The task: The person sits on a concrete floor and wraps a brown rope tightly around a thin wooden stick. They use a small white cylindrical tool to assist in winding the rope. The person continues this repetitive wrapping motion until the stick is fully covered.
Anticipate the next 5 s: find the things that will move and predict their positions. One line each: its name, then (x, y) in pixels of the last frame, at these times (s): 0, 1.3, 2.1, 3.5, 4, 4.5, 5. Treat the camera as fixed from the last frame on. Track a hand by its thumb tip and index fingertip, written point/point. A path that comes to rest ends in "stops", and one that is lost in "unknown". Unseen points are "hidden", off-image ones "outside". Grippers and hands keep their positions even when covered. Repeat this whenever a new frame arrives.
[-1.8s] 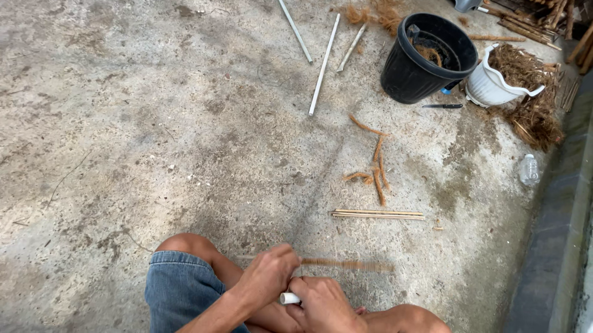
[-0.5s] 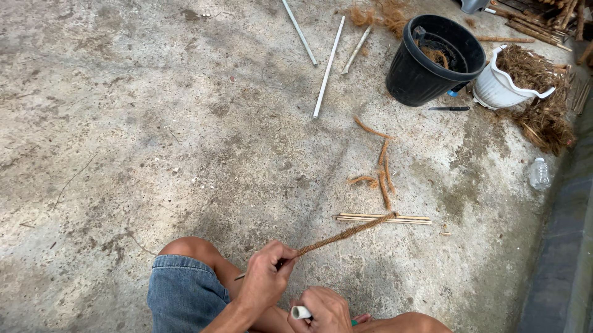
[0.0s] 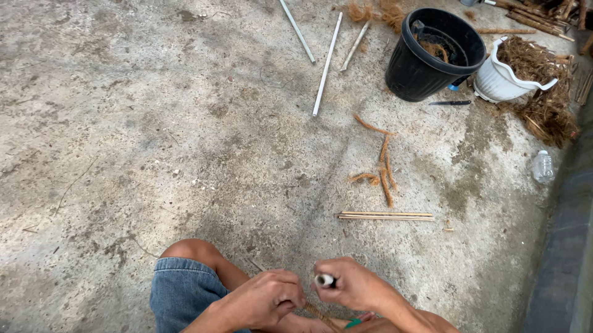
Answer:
rope-wrapped wooden stick: (308, 307) (368, 217) (366, 221) (386, 230) (349, 201) (353, 205) (360, 209)
small white tube with black thread: (324, 280) (363, 244) (364, 249) hidden (363, 255) (358, 233) (352, 238)
left hand: (291, 306)/(297, 306) (316, 223)/(335, 237) (338, 247)/(333, 258) (354, 272)/(360, 272) (328, 244)/(321, 223) (325, 246)/(323, 222) (328, 252)/(330, 227)
right hand: (316, 292)/(331, 287) (343, 244)/(337, 241) (343, 248)/(334, 242) (368, 233)/(360, 250) (371, 238)/(359, 245) (370, 238)/(363, 226) (360, 241)/(360, 229)

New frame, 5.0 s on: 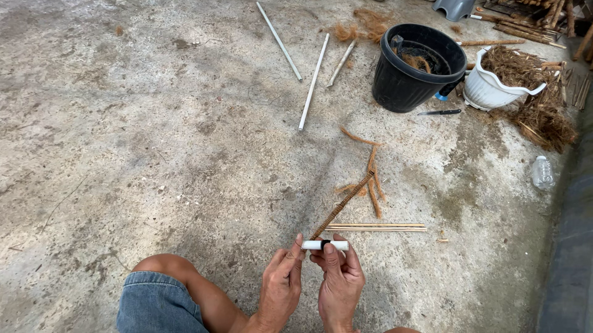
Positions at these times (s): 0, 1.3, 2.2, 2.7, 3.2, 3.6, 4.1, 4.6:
rope-wrapped wooden stick: (332, 216) (345, 202) (324, 194) (322, 200) (341, 205) (340, 212) (315, 190) (306, 202)
small white tube with black thread: (324, 245) (321, 241) (317, 256) (329, 253) (340, 242) (330, 240) (304, 245) (333, 273)
left hand: (300, 261)/(300, 234) (312, 257)/(311, 236) (302, 242)/(295, 215) (301, 241)/(297, 213) (309, 257)/(312, 232) (303, 267)/(315, 239) (293, 249)/(287, 220) (293, 248)/(284, 220)
right hand: (331, 248)/(333, 236) (322, 238)/(332, 223) (318, 273)/(325, 232) (328, 262)/(329, 240) (337, 245)/(348, 236) (320, 248)/(332, 225) (303, 269)/(318, 227) (311, 271)/(320, 269)

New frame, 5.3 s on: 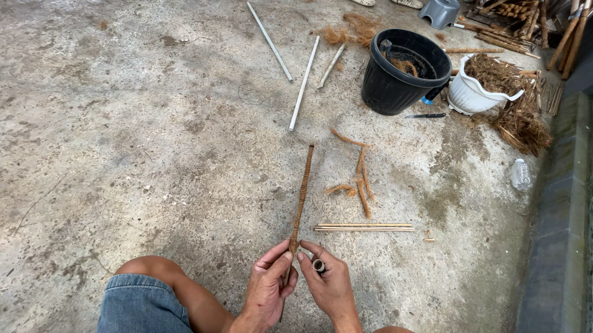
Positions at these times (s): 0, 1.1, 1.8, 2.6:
rope-wrapped wooden stick: (299, 209) (305, 198) (306, 182) (279, 195)
small white tube with black thread: (318, 265) (325, 254) (328, 249) (330, 245)
left hand: (289, 256)/(294, 241) (294, 238)/(294, 226) (298, 213)/(299, 212) (275, 226)/(276, 219)
right hand: (301, 257)/(302, 243) (312, 242)/(315, 234) (317, 238)/(318, 250) (333, 238)/(327, 232)

